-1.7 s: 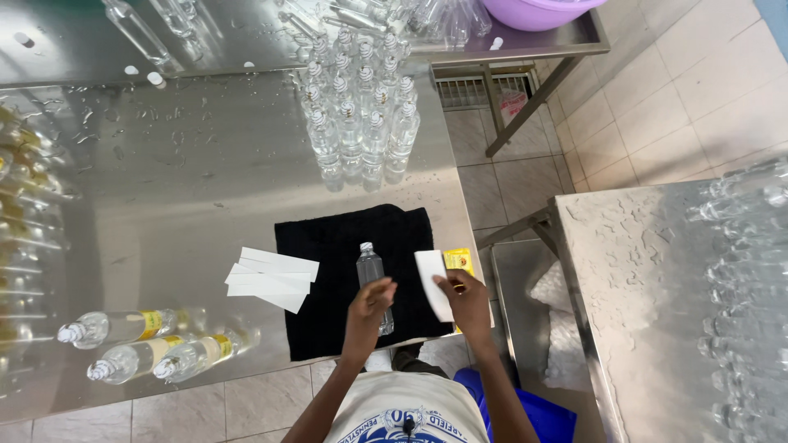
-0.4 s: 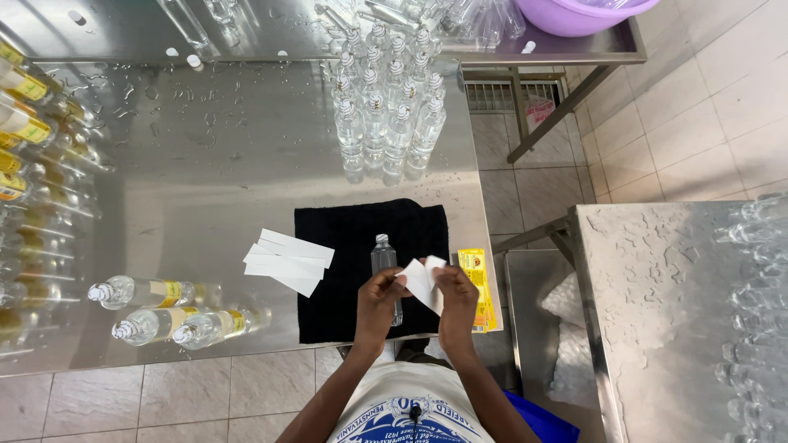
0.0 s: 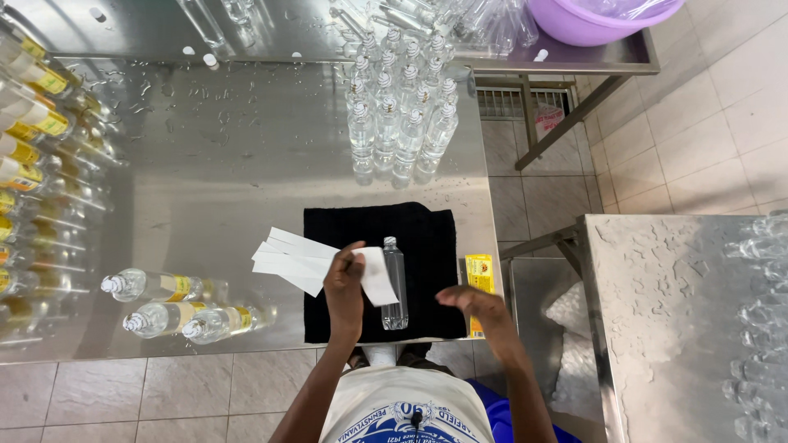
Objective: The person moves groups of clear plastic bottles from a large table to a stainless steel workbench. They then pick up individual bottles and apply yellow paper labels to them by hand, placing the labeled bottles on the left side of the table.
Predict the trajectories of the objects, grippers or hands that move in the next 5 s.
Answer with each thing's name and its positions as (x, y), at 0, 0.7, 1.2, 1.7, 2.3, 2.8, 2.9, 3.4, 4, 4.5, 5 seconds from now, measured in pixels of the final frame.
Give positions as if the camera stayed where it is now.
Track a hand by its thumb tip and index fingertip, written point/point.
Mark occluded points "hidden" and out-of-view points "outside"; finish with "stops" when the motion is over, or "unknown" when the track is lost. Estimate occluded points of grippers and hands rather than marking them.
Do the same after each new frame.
clear plastic bottle with white cap: (394, 287) (394, 287) (394, 287) (394, 287) (394, 287) (394, 287) (394, 287) (394, 287) (394, 274) (387, 263) (304, 292)
yellow paper label: (377, 276) (409, 275) (406, 289) (444, 255) (389, 248) (396, 292) (394, 299) (394, 304) (397, 303) (411, 293) (361, 293)
white backing paper strip: hidden hidden (375, 276) (290, 256) stops
left hand: (361, 257)/(363, 247) (402, 292)/(404, 266) (365, 258)/(377, 258) (290, 247)/(251, 255) (379, 255)/(376, 273) (384, 297)/(387, 303) (381, 304)/(384, 307) (384, 307)/(385, 314) (385, 311)/(384, 312) (409, 311)/(375, 287) (351, 302)/(336, 274)
right hand: (462, 300)/(444, 304) (423, 275)/(418, 269) (418, 282)/(411, 273) (463, 266)/(460, 261) (397, 301)/(388, 292) (408, 295)/(410, 304) (406, 302)/(409, 312) (403, 300)/(409, 313) (394, 311)/(419, 300) (394, 317)/(429, 291) (351, 343)/(363, 304)

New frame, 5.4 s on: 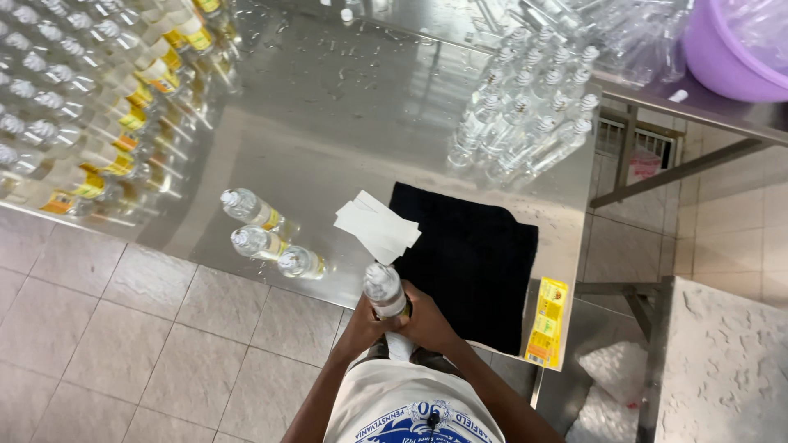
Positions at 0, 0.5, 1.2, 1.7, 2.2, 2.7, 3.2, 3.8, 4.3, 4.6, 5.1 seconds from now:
clear plastic bottle with white cap: (387, 293) (332, 263) (305, 208) stops
clear plastic bottle with white cap: (560, 145) (560, 145) (565, 142) (569, 139) (488, 254) (475, 268) stops
yellow paper label: (393, 308) (358, 265) (317, 216) stops
yellow paper label: hidden hidden hidden (554, 315) (554, 315) (559, 302) (552, 317) (535, 286) (492, 286) (475, 287) (455, 296)
clear bottle with yellow label: (260, 244) (259, 246) (237, 232) (252, 232) stops
clear bottle with yellow label: (303, 263) (297, 257) (268, 223) (277, 220) stops
left hand: (409, 319)/(395, 277) (317, 270)/(246, 263) (284, 252)/(275, 260) (368, 293)/(336, 273) (427, 284)/(412, 263) (491, 304)/(490, 291) (535, 328)/(532, 308) (525, 274)/(525, 277) (476, 274)/(481, 269) (463, 279)/(466, 272) (445, 282)/(449, 274)
right hand: (384, 316)/(384, 278) (316, 278)/(332, 245) (327, 234)/(337, 203) (543, 156)/(576, 143) (481, 255)/(498, 253) (547, 288)/(553, 286) (563, 300)/(566, 303) (518, 294)/(537, 279) (482, 287)/(490, 272) (466, 290)/(473, 273) (461, 285)/(466, 284)

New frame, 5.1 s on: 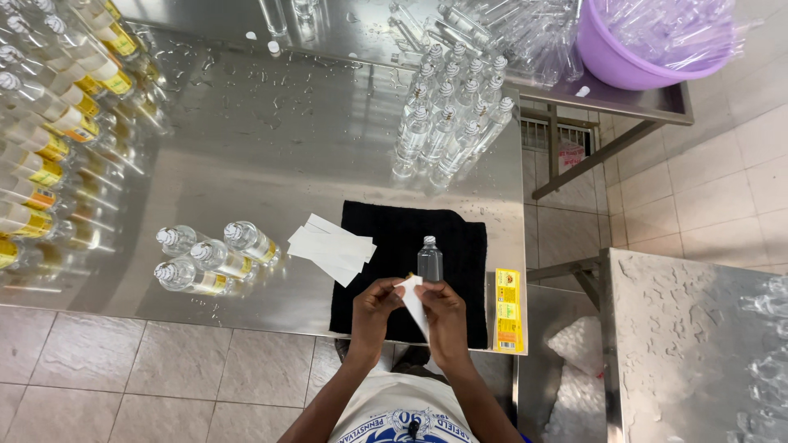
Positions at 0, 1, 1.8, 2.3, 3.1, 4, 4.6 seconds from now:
yellow paper label: (415, 303) (421, 290) (425, 287) (433, 267) (465, 266) (434, 299) (431, 302)
white backing paper strip: hidden hidden hidden (364, 264) (332, 249) stops
left hand: (403, 291)/(405, 283) (387, 284)/(388, 273) (414, 278)/(428, 286) (338, 252)/(346, 249) (452, 285)/(452, 270) (423, 302)/(421, 311) (421, 304)/(420, 312)
right hand: (420, 291)/(424, 289) (440, 276)/(432, 278) (429, 288)/(420, 285) (468, 283)/(465, 276) (476, 276)/(471, 271) (450, 301)/(449, 310) (447, 303)/(448, 305)

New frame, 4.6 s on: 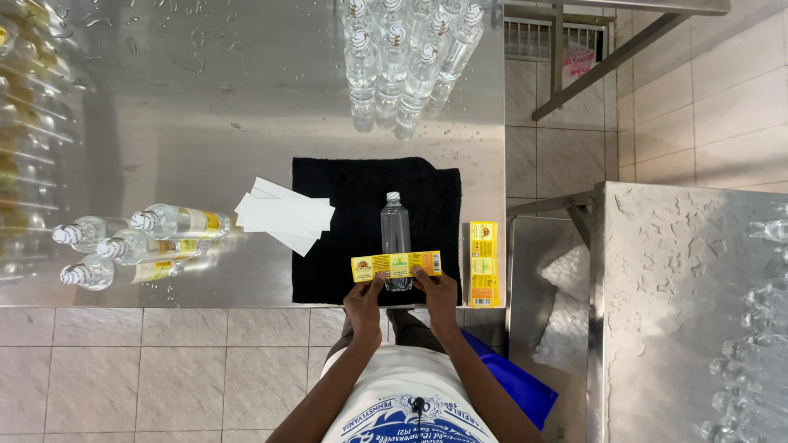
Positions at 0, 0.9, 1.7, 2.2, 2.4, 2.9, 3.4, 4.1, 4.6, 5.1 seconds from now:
clear plastic bottle with white cap: (396, 240) (351, 234) (246, 270) (205, 265) (197, 261) (190, 262) stops
clear plastic bottle with white cap: (420, 74) (420, 74) (420, 74) (422, 84) (406, 142) (390, 237) (383, 233) stops
yellow paper label: (396, 266) (383, 259) (269, 273) (222, 260) (217, 257) stops
yellow paper label: (484, 263) (484, 263) (484, 263) (484, 263) (484, 263) (484, 263) (487, 260) (488, 268) (408, 258) (381, 275)
left hand: (384, 270)/(385, 277) (385, 272)/(361, 251) (284, 277)/(270, 256) (230, 262)/(189, 265) (229, 260)/(176, 271) (363, 259)/(345, 240) (484, 275)/(470, 251) (480, 258)/(467, 236) (394, 253)/(399, 256) (360, 267)/(371, 258)
right hand: (411, 267)/(416, 266) (363, 292)/(408, 251) (322, 243)/(329, 213) (399, 101)/(438, 86) (392, 156)/(420, 148) (384, 257)/(413, 237) (486, 250)/(498, 247) (488, 263)/(495, 256) (404, 283)/(406, 261) (367, 278)/(375, 255)

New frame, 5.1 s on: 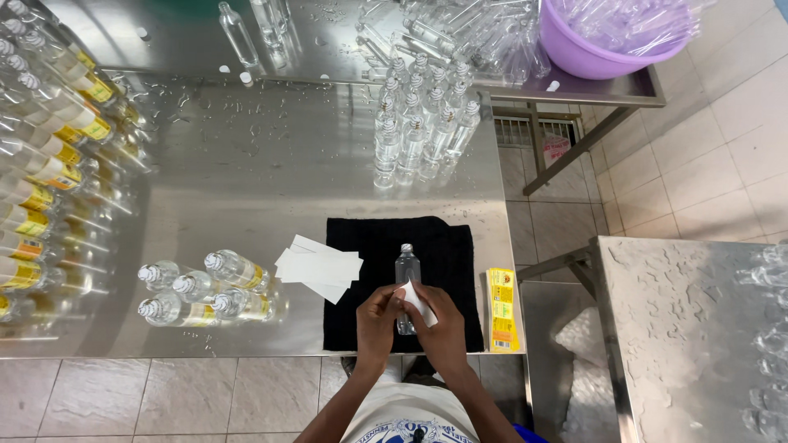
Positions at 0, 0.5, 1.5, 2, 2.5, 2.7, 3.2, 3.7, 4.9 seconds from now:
yellow paper label: (417, 303) (418, 321) (442, 291) (438, 291) (432, 289) (437, 290) (429, 296) (438, 300) (452, 305)
left hand: (401, 293)/(408, 287) (404, 291)/(407, 284) (423, 313)/(417, 297) (428, 296)/(421, 276) (424, 289)/(424, 280) (427, 290)/(427, 280) (421, 293)/(422, 284) (424, 290)/(423, 283) (447, 290)/(450, 287)
right hand: (406, 304)/(412, 285) (406, 309)/(411, 286) (476, 279)/(481, 280) (427, 303)/(432, 278) (429, 297)/(429, 281) (432, 298)/(433, 283) (423, 304)/(426, 276) (430, 305)/(433, 281) (458, 288)/(457, 285)

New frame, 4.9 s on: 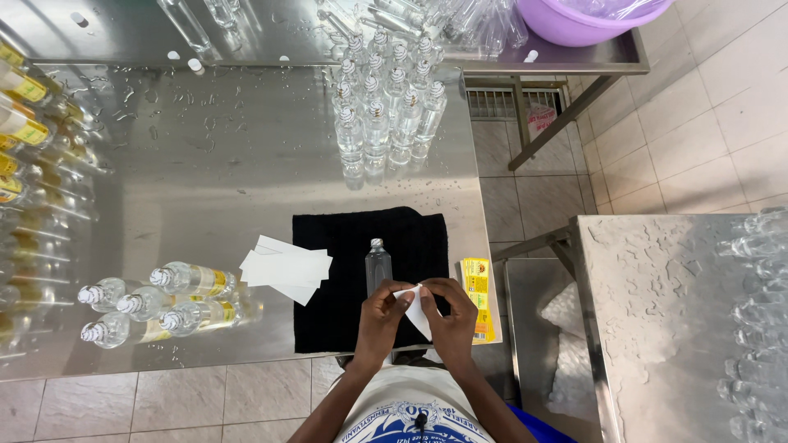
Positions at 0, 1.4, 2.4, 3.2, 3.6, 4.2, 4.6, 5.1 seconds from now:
clear plastic bottle with white cap: (378, 271) (378, 271) (378, 271) (378, 271) (378, 271) (378, 271) (378, 279) (330, 280)
yellow paper label: (416, 310) (413, 322) (432, 249) (377, 299) (385, 309) (386, 309) (386, 308) (378, 302)
white backing paper strip: hidden (394, 294) (273, 288) stops
left hand: (411, 294)/(415, 290) (405, 306)/(403, 272) (242, 314)/(249, 304) (363, 306)/(365, 305) (371, 309)/(372, 317) (374, 310)/(371, 316) (377, 310)/(371, 316) (364, 317)/(365, 300)
right hand: (422, 292)/(421, 288) (407, 297)/(404, 291) (450, 256)/(450, 254) (432, 294)/(428, 281) (402, 309)/(404, 312) (400, 305)/(404, 313) (384, 315)/(408, 302) (365, 323)/(389, 303)

